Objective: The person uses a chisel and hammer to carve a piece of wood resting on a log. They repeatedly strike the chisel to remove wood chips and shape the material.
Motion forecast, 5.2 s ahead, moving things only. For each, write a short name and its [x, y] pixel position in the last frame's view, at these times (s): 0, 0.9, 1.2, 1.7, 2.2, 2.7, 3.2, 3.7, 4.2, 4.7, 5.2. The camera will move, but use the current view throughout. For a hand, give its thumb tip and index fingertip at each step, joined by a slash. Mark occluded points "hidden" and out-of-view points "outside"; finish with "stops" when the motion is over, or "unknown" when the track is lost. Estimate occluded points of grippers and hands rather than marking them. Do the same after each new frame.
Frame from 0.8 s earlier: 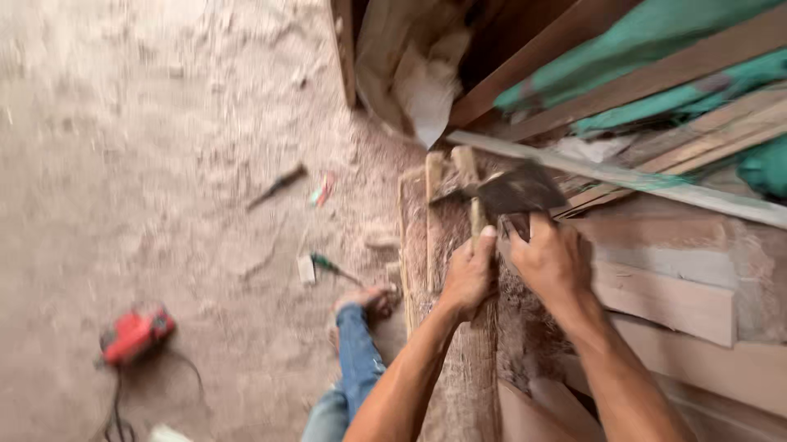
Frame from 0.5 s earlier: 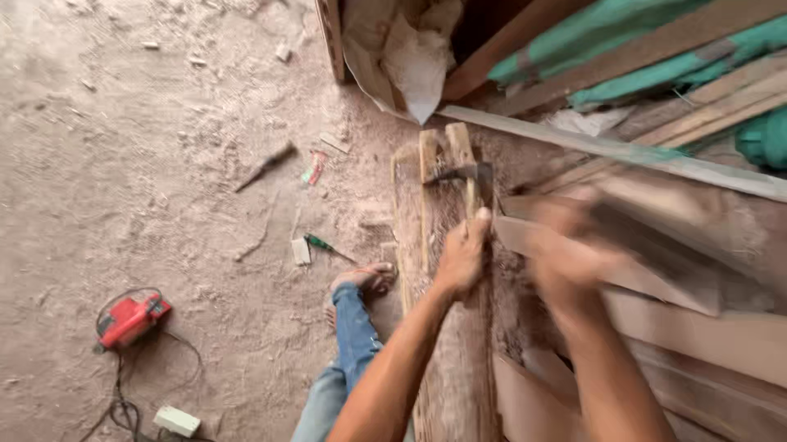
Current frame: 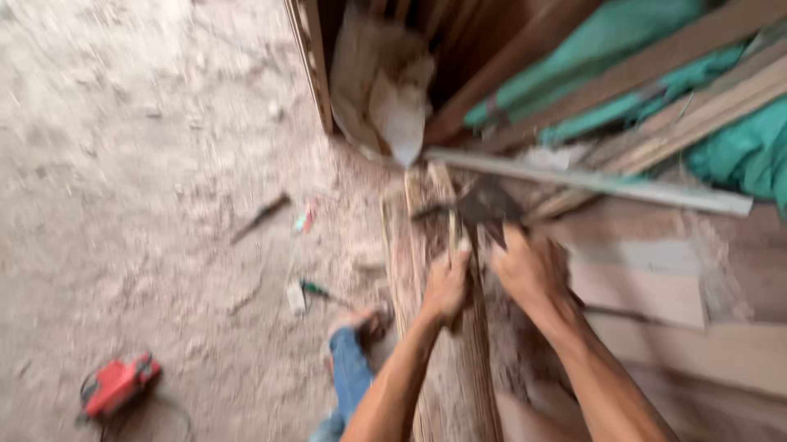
wooden-handled hammer: [453, 228] [450, 235] [452, 238] [452, 238] [409, 289] [362, 340] [378, 341] [426, 355] [383, 346] [376, 326] [444, 374]
dark-headed hatchet: [489, 206] [486, 229] [499, 230] [501, 228] [473, 398] [472, 388] [475, 390] [461, 344] [473, 397] [490, 384] [490, 384]
dark metal plane blade with brass screw: hidden hidden hidden hidden [445, 262] [408, 311] [415, 313] [435, 324] [429, 335] [417, 334] [424, 335]
left hand: [468, 241]/[474, 268] [467, 242]/[475, 265] [469, 243]/[474, 269] [460, 246]/[466, 272] [392, 296]/[406, 337] [353, 342]/[353, 396] [365, 350]/[380, 401] [421, 363]/[421, 404] [402, 362]/[390, 374] [407, 339]/[394, 330] [429, 417]/[439, 384]
right hand: [496, 245]/[501, 240] [483, 238]/[492, 246] [489, 232]/[495, 237] [493, 258]/[500, 254] [442, 416]/[461, 398] [449, 411]/[446, 410] [452, 414]/[450, 411] [466, 380]/[477, 363] [451, 414]/[453, 423] [436, 331]/[437, 322] [444, 386]/[436, 375]

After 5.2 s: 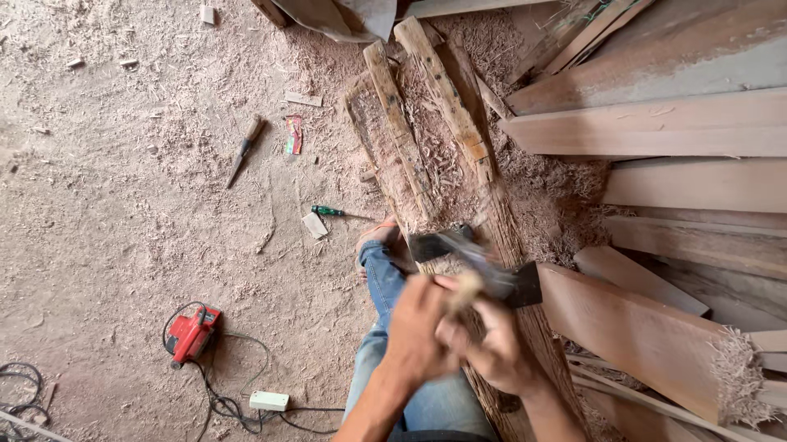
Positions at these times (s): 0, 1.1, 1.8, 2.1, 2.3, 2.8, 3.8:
wooden-handled hammer: [469, 282] [507, 255] [488, 272] [499, 270] [498, 275] [486, 283] [517, 303]
dark metal plane blade with brass screw: [438, 243] [446, 268] [458, 293] [453, 290] [450, 293] [444, 300] [425, 316]
left hand: [459, 333]/[464, 296] [434, 290]/[429, 289] [450, 272]/[455, 297] [433, 269]/[457, 304] [431, 271]/[455, 302] [427, 281]/[456, 302] [426, 296]/[441, 312]
right hand: [471, 295]/[462, 283] [492, 264]/[475, 275] [475, 298]/[467, 303] [480, 294]/[470, 291] [472, 299]/[467, 293] [457, 305]/[460, 300] [502, 320]/[496, 315]

